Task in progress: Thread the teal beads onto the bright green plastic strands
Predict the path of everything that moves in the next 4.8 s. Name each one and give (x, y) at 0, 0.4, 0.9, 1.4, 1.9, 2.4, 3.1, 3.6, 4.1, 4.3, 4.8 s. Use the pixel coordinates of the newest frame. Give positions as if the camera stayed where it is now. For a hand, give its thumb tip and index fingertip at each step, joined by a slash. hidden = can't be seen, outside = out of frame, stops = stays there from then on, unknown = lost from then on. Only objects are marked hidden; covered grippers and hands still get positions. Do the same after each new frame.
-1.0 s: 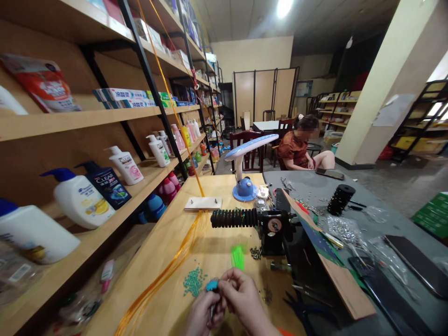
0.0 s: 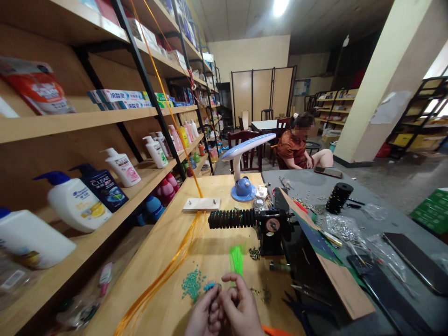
small tool with teal knob: (209, 287) (209, 286) (206, 289) (194, 274) (197, 279) (190, 262) (187, 257) (203, 295) (205, 284) (227, 278) (243, 275)
left hand: (217, 285)/(215, 299) (223, 282)/(214, 300) (219, 287)/(218, 294) (206, 266)/(211, 269) (210, 276)/(210, 276) (208, 258)/(201, 262) (203, 252)/(197, 261) (223, 293)/(217, 298) (224, 283)/(218, 291) (241, 283)/(236, 286) (252, 283)/(251, 286)
right hand: (222, 290)/(222, 282) (221, 289)/(221, 281) (224, 285)/(222, 281) (212, 297)/(217, 306) (215, 279)/(218, 291) (208, 276)/(210, 284) (211, 276)/(211, 284) (222, 294)/(222, 294) (221, 326)/(220, 327) (220, 335)/(219, 332) (224, 334)/(222, 335)

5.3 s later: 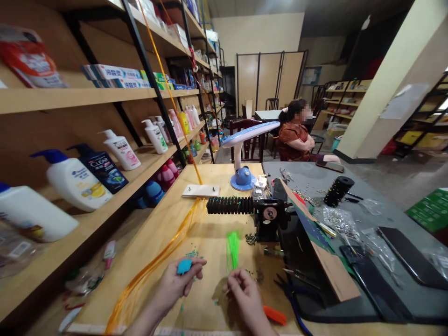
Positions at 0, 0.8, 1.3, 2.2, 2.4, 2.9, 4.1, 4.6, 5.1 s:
small tool with teal knob: (184, 267) (168, 287) (190, 278) (195, 281) (197, 280) (198, 278) (197, 280) (199, 271) (202, 261)
left hand: (202, 263)/(204, 265) (186, 280)/(184, 285) (189, 278)/(194, 282) (208, 278)/(209, 285) (207, 277)/(210, 282) (209, 276)/(210, 282) (213, 274)/(212, 281) (214, 269)/(210, 276) (217, 259)/(212, 265)
right hand: (230, 276)/(229, 283) (219, 291)/(219, 300) (217, 293)/(218, 302) (211, 280)/(213, 288) (214, 278)/(214, 286) (215, 277)/(215, 285) (219, 271)/(217, 280) (215, 269)/(217, 278) (217, 261)/(218, 266)

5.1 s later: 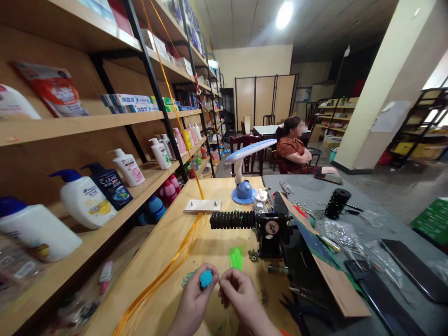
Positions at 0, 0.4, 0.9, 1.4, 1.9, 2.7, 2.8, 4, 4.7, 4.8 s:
small tool with teal knob: (206, 278) (218, 284) (218, 278) (221, 282) (222, 284) (216, 279) (213, 273) stops
left hand: (221, 275)/(216, 283) (232, 283)/(232, 288) (231, 278)/(228, 283) (233, 282)/(230, 287) (234, 283)/(230, 290) (232, 280)/(226, 284) (228, 272)/(222, 277) (230, 275)/(226, 270) (229, 274)/(227, 278) (230, 273)/(225, 280)
right hand: (221, 278)/(221, 284) (236, 266)/(238, 275) (238, 282)/(243, 292) (237, 291)/(240, 295) (236, 289)/(241, 296) (231, 286)/(234, 291) (231, 286)/(235, 290) (231, 281)/(235, 287) (245, 271)/(245, 279) (246, 271)/(246, 279)

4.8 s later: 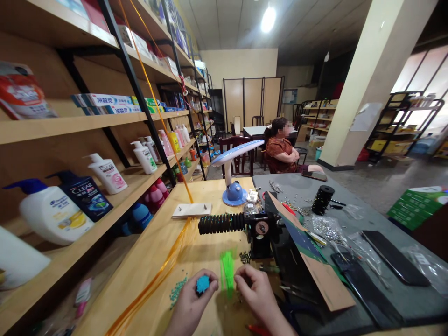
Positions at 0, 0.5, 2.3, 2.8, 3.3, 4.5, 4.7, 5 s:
small tool with teal knob: (202, 285) (209, 294) (203, 285) (201, 286) (199, 286) (206, 286) (207, 285) (208, 289)
orange-handled needle tool: (258, 329) hidden hidden (259, 334) hidden (227, 293) (230, 293) (227, 290)
left hand: (219, 279)/(215, 287) (225, 286)/(224, 289) (219, 282)/(214, 294) unknown
right hand: (237, 275)/(237, 283) (222, 282)/(226, 296) (230, 291)/(229, 293) (266, 325)/(266, 320) unknown

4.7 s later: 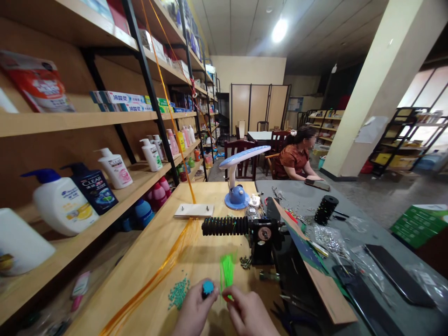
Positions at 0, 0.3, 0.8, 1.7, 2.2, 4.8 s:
left hand: (222, 285)/(216, 296) (223, 289)/(217, 296) (219, 292)/(219, 298) (226, 290)/(218, 301) (229, 291)/(223, 303) (225, 281)/(221, 295)

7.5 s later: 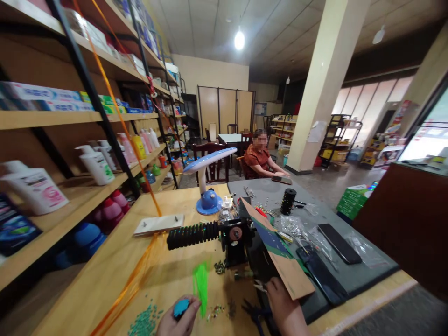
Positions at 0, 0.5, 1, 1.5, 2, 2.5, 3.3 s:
small tool with teal knob: hidden (179, 308) (181, 310) (184, 309) (181, 311) (181, 307) (192, 308)
metal thread snips: (263, 287) (218, 301) (203, 300) (205, 304) (233, 286) (245, 288) (261, 290)
small lighter: (243, 274) (243, 274) (243, 274) (243, 274) (243, 274) (237, 275) (215, 300)
right hand: (272, 288)/(269, 292) (221, 301)/(222, 308) (206, 303)/(206, 318) (208, 301)/(208, 316) (236, 290)/(238, 296) (249, 275)/(239, 272) (215, 279)/(212, 310)

